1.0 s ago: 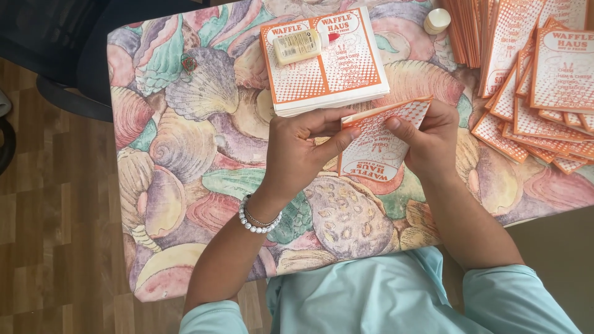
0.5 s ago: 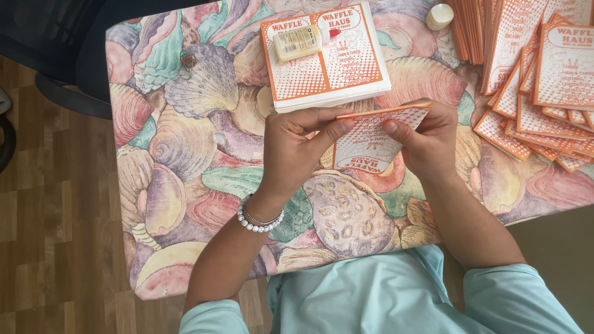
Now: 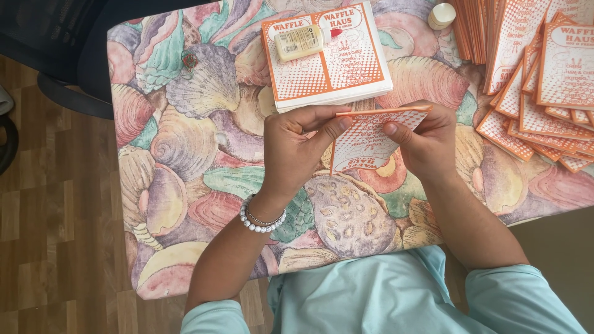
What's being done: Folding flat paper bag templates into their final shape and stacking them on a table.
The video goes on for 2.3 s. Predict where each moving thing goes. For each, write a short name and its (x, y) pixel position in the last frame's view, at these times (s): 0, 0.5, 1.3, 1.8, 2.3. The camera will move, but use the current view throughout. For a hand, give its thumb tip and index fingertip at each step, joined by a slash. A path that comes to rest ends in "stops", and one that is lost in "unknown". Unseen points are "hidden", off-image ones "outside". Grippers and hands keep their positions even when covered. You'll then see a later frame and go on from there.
orange and white paper bag: (371, 139) (358, 141) (360, 136) (363, 140) (357, 137)
left hand: (349, 120)/(351, 109) (347, 120)/(349, 119) (340, 126)/(342, 126) (341, 132)/(341, 128) (338, 121)/(336, 119)
right hand: (382, 126)/(392, 119) (388, 134)/(412, 110) (384, 137)/(393, 127) (390, 145)/(396, 133) (395, 135)/(404, 128)

